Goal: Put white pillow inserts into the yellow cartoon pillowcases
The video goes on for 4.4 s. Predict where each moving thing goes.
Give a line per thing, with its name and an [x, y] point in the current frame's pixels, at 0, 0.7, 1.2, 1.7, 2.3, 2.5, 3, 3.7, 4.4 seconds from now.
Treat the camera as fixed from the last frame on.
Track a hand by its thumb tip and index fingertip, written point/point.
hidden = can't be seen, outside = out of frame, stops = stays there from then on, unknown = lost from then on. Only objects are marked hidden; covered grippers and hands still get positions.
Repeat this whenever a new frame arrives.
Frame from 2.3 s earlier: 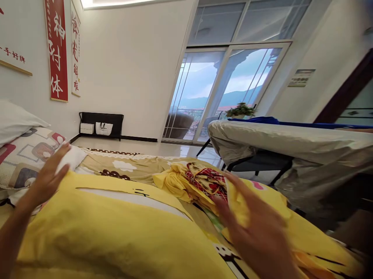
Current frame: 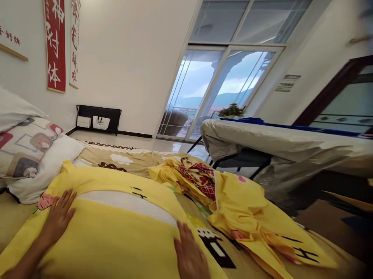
yellow cartoon pillowcase: [117, 229] [113, 226] [126, 199] [125, 227] [124, 225] [122, 226] [116, 220] [115, 223] [114, 215]
white pillow insert: [125, 203] [120, 196] [116, 215] [138, 264] [125, 235] [111, 227] [110, 213] [114, 209] [113, 203]
left hand: [69, 203]/[72, 188] [45, 201]/[47, 199] [47, 208]/[45, 194] [141, 215]/[144, 225] [175, 267]/[176, 263] [177, 235]/[182, 231] [175, 225]/[185, 206] [177, 194]/[174, 183] [170, 202]/[179, 187]

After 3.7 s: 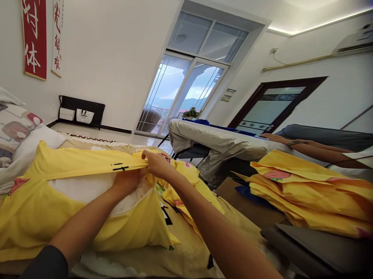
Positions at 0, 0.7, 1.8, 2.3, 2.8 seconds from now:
left hand: [140, 173]/[139, 165] [135, 180]/[142, 168] [143, 181]/[149, 173] [139, 179]/[148, 166] [142, 171]/[147, 159]
right hand: [147, 164]/[143, 160] [149, 161]/[144, 160] [152, 163]/[144, 159] [153, 157]/[146, 155] [150, 158]/[142, 155]

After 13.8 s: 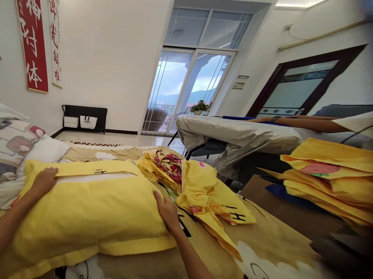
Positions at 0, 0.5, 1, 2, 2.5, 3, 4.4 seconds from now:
yellow cartoon pillowcase: [90, 209] [93, 215] [130, 175] [135, 198] [137, 208] [93, 195] [81, 194]
white pillow insert: [93, 178] [92, 184] [115, 175] [122, 193] [125, 201] [90, 209] [82, 189]
left hand: [53, 176]/[56, 174] [42, 186]/[41, 187] [45, 117]/[49, 117] [173, 240]/[179, 234] [70, 165]/[74, 164] unknown

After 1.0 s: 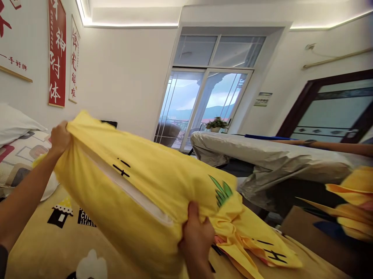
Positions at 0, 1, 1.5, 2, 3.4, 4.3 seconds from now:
yellow cartoon pillowcase: [143, 190] [147, 216] [149, 228] [103, 208] [95, 204] [102, 217]
white pillow insert: [128, 188] [134, 209] [136, 218] [100, 223] [95, 199] [86, 195]
left hand: [68, 130]/[70, 130] [191, 266]/[198, 261] [83, 175]/[87, 175] unknown

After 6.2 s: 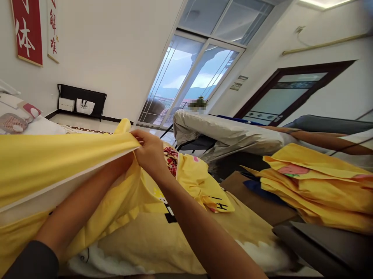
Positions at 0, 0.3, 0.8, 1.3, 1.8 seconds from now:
yellow cartoon pillowcase: [76, 186] [73, 189] [72, 194] [73, 193] [76, 193]
right hand: [134, 145]/[126, 141] [127, 148]/[123, 147] [128, 141]/[126, 142] [130, 142]/[128, 145] [131, 141]/[128, 143]

